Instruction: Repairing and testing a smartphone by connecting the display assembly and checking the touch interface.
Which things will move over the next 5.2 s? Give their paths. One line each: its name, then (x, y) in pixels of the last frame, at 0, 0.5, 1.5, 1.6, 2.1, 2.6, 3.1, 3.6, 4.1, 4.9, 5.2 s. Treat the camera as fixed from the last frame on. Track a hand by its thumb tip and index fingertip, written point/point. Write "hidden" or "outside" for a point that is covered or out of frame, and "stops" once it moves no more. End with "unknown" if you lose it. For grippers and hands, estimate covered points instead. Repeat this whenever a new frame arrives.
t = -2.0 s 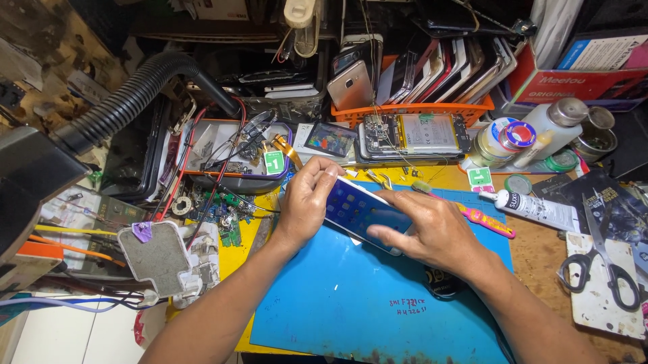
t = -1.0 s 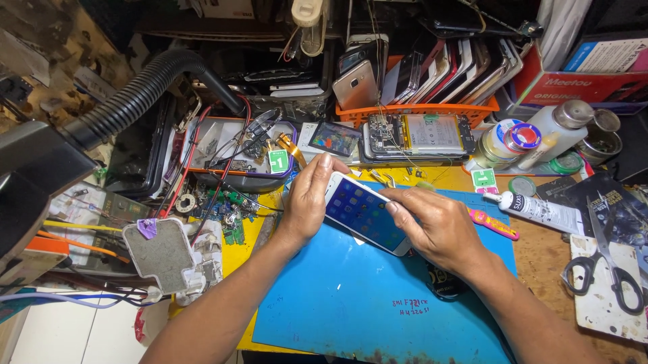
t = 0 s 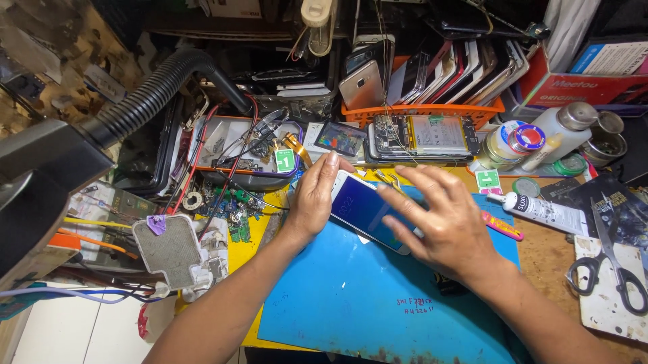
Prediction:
right hand: (389, 218)/(380, 189) (397, 259)/(396, 241) (422, 251)/(416, 223) (424, 251)/(418, 224) (424, 258)/(414, 234) (370, 234)/(357, 212) (355, 221)/(350, 202) (395, 229)/(388, 200) (354, 214)/(345, 182) (428, 229)/(422, 204) (422, 258)/(413, 235)

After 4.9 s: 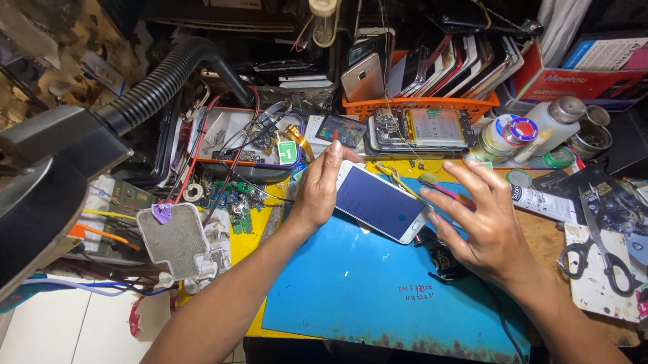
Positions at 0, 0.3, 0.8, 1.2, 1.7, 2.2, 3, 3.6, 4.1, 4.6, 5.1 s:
right hand: (430, 217)/(425, 192) (424, 245)/(416, 222) (425, 246)/(420, 220) (398, 236)/(391, 217) (407, 240)/(393, 218) (376, 187)/(368, 162) (376, 224)/(362, 200) (366, 206)/(360, 186) (356, 175)/(369, 147) (403, 209)/(417, 171) (383, 209)/(386, 161)

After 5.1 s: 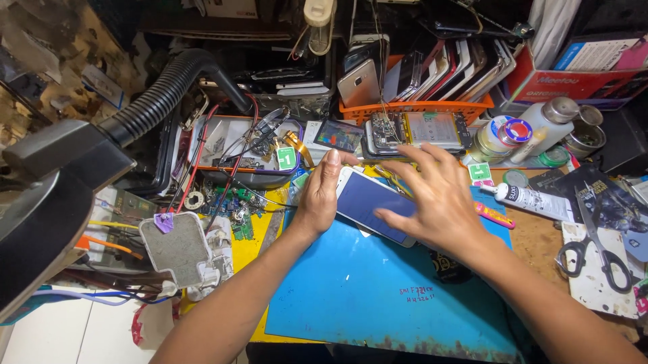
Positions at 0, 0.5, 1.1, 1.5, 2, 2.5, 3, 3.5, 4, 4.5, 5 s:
right hand: (384, 213)/(385, 165) (346, 194)/(354, 143) (425, 241)/(429, 182) (368, 195)/(383, 157) (415, 223)/(426, 178) (385, 212)/(389, 162) (385, 211)/(392, 162) (408, 210)/(421, 161) (371, 196)/(380, 152) (380, 226)/(383, 168) (400, 229)/(405, 173)

